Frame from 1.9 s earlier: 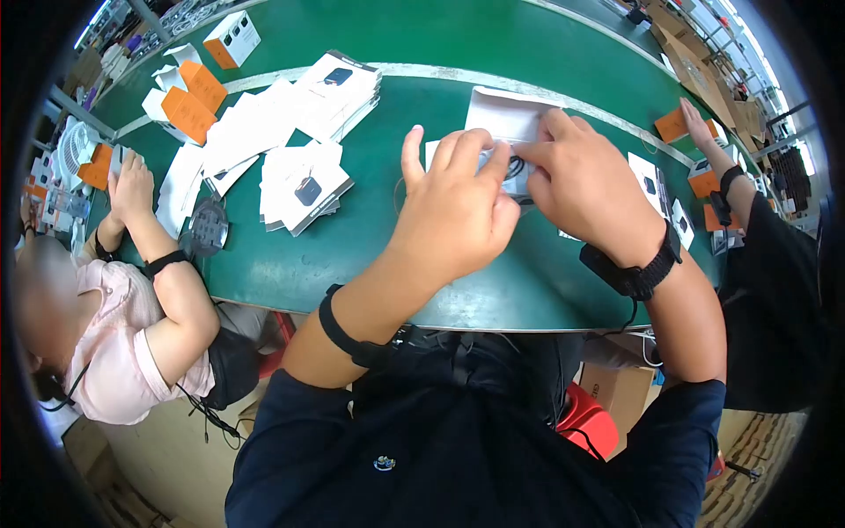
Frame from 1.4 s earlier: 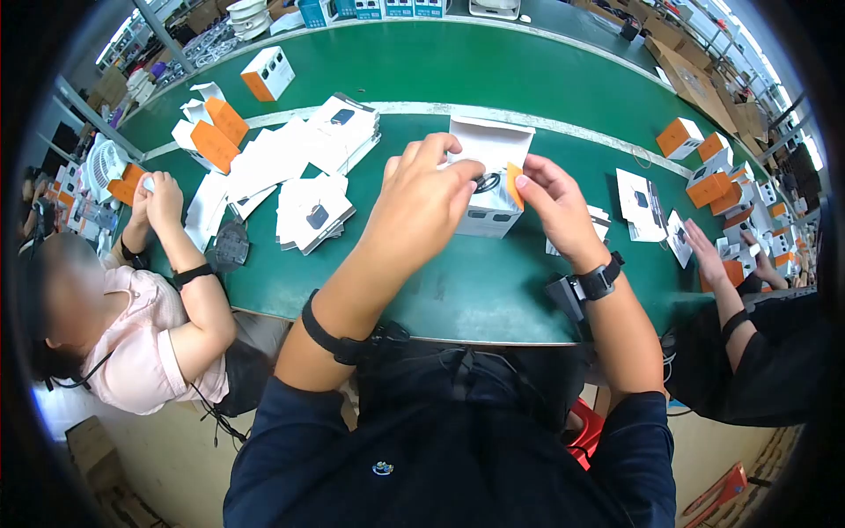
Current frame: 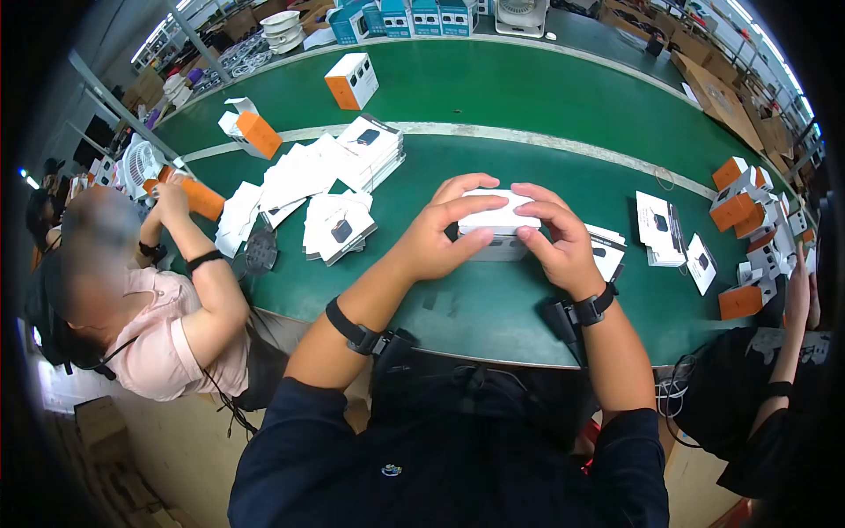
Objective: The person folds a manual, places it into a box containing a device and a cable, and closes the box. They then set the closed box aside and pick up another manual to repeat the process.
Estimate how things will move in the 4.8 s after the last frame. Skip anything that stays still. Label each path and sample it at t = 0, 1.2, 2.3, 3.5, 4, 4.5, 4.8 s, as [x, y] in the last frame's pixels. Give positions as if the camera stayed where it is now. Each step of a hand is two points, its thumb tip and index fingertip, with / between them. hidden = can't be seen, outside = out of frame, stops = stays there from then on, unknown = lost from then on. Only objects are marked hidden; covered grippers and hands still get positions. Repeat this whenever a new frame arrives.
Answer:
white and orange product box: [499, 224] [680, 162] stops
white and orange product box: hidden [739, 199] [519, 195] [487, 217] stops
white folded paper manual: hidden hidden hidden [580, 297] [570, 303] [568, 307] [544, 287]
left hand: [488, 237]/[506, 204] [535, 115]/[534, 71] [496, 257]/[471, 211] [556, 297]/[553, 291] [537, 288]/[529, 284] [541, 297]/[535, 304] [523, 280]/[525, 279]
right hand: [518, 233]/[515, 212] [739, 199]/[758, 191] [522, 263]/[528, 250] [586, 309]/[588, 296] [590, 315]/[599, 322] [598, 308]/[609, 323] [609, 301]/[617, 316]

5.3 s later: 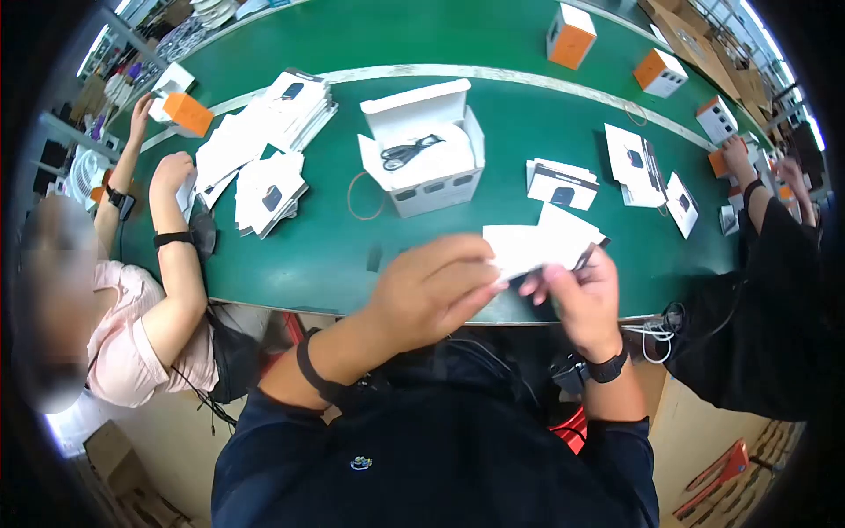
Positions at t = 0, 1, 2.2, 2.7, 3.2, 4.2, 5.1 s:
white and orange product box: [426, 158] [431, 154] [419, 152] [409, 149] [401, 160] [421, 172] [489, 24]
white folded paper manual: [512, 248] [423, 138] [417, 138] hidden hidden hidden hidden
white folded paper manual: [570, 234] hidden hidden hidden [527, 230] [527, 230] [576, 231]
left hand: [487, 289]/[490, 265] [413, 180]/[418, 149] [415, 188]/[417, 163] [408, 190]/[413, 165] [332, 186]/[330, 143] [405, 205]/[430, 169] [475, 26]/[482, 4]
right hand: [541, 273]/[532, 243] [448, 143]/[454, 139] [447, 140]/[432, 134] [441, 160]/[432, 143] [506, 127]/[493, 89] [459, 205]/[447, 189] [594, 250]/[598, 251]

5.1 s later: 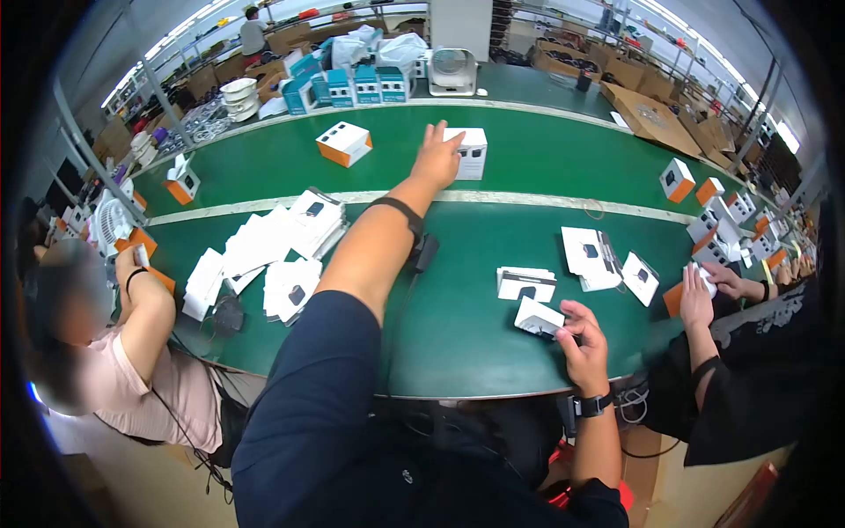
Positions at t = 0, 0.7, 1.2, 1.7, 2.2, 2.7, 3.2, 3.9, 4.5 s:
white and orange product box: [466, 153] [570, 241] stops
white and orange product box: [182, 183] [182, 183] [182, 183] [182, 183] [182, 183] [238, 163] [256, 150] [461, 294] [483, 316]
white folded paper manual: [539, 318] [521, 348] [505, 342] [520, 338] [532, 323] [516, 345] [516, 348] [567, 311] [511, 286]
left hand: [456, 155]/[461, 134] [513, 359]/[526, 347] [493, 343]/[490, 343] [501, 345]/[493, 341] [455, 271]/[446, 234] [231, 169]/[222, 161] [239, 126]/[237, 126] [510, 313]/[521, 283] [459, 321]/[468, 300]
right hand: [556, 331]/[560, 332] [536, 351]/[560, 316] [519, 358]/[521, 338] [529, 350]/[541, 322] [537, 339]/[544, 336] [527, 354]/[532, 352] [528, 357]/[532, 352] [583, 321]/[580, 312] [524, 293]/[527, 277]

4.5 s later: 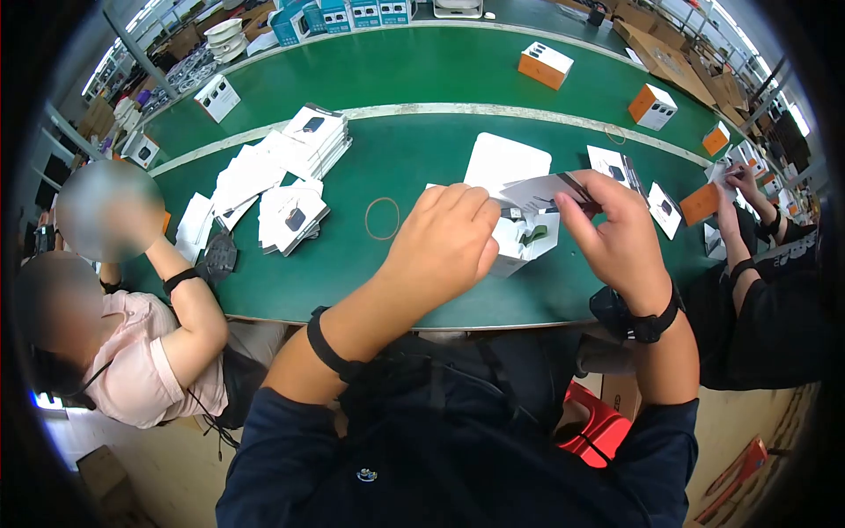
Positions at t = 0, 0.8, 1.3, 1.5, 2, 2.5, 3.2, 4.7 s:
white and orange product box: [518, 227] [516, 231] [518, 237] [519, 240] [516, 237] [522, 232] [522, 232] [498, 244]
white folded paper manual: [548, 193] [519, 202] [513, 203] [516, 195] [514, 205] [509, 210] hidden hidden
left hand: [482, 238]/[493, 213] [478, 243]/[488, 220] [478, 243]/[486, 226] [480, 241]/[486, 226] [482, 242]/[489, 224] [493, 238]/[496, 221] [481, 235]/[490, 207] [483, 265]/[504, 238]
right hand: [562, 202]/[565, 185] [544, 208]/[545, 194] [534, 203]/[537, 192] [533, 201]/[537, 192] [527, 216]/[531, 210] [520, 206]/[523, 202] [539, 201]/[554, 194] [522, 269]/[523, 251]

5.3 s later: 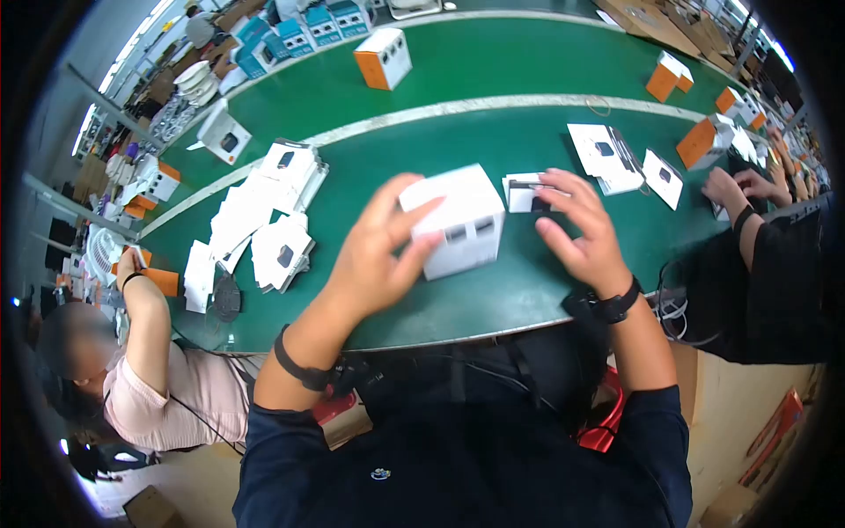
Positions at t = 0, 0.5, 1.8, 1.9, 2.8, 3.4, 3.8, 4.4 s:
white and orange product box: [457, 222] [357, 82] [410, 78] stops
white and orange product box: [223, 135] [223, 135] [308, 102] [321, 114] [455, 208] [455, 208] [451, 220] [431, 281]
white folded paper manual: [531, 193] [531, 193] [521, 214] [517, 216] [593, 217] [475, 333] [473, 304] [442, 285]
left hand: [436, 243]/[448, 202] [358, 79]/[343, 60] [251, 56]/[245, 59] [266, 61]/[261, 62] [458, 264]/[429, 205] [441, 310]/[462, 256] [445, 168]/[438, 163] [373, 294]/[359, 290]
right hand: [538, 229]/[539, 195] [551, 219]/[552, 179] [542, 233]/[541, 214] [540, 234]/[539, 214] [622, 210]/[622, 205] [510, 331]/[504, 300] [519, 291]/[511, 284] [528, 276]/[521, 257]

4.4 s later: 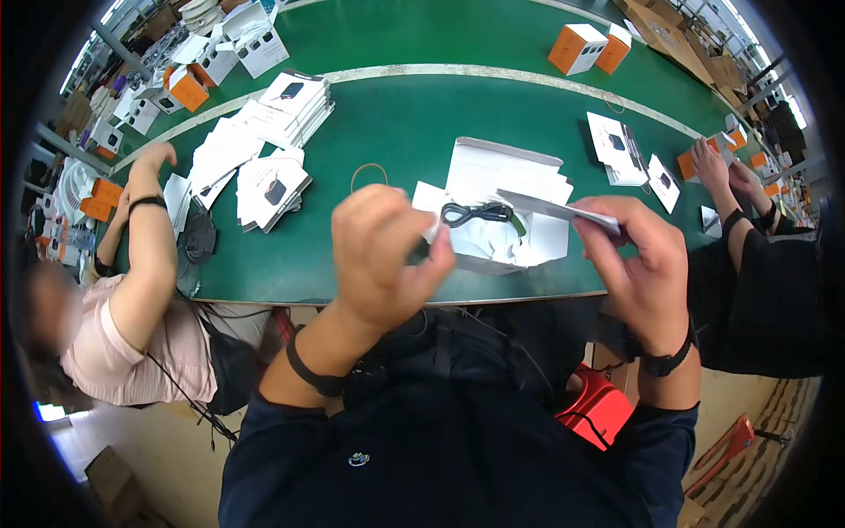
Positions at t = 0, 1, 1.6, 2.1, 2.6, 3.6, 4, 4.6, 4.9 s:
white and orange product box: [499, 218] [498, 235] [495, 218] [495, 218] [497, 227] [563, 10] [597, 40] stops
white and orange product box: [259, 45] [259, 45] [259, 45] [259, 45] [259, 45] [259, 45] [512, 7] [478, 103] [453, 125]
white folded paper manual: [557, 210] [491, 201] hidden hidden hidden hidden hidden hidden hidden
white folded paper manual: [560, 189] [560, 189] [560, 189] [560, 189] [560, 189] [537, 200] [541, 199] [538, 197] [526, 206]
left hand: [427, 226]/[427, 216] [474, 253]/[485, 219] [478, 252]/[485, 217] [442, 213]/[445, 168] [469, 267]/[495, 237] [511, 25]/[507, 5] [458, 21]/[452, 11] [430, 110]/[429, 103] [485, 233]/[492, 198]
right hand: [586, 227]/[584, 209] [523, 224]/[523, 217] [522, 236]/[506, 210] [532, 244]/[527, 206] [519, 269]/[514, 236] [549, 218]/[551, 188] [546, 223]/[546, 188] [546, 220]/[545, 190] [549, 219]/[543, 200]

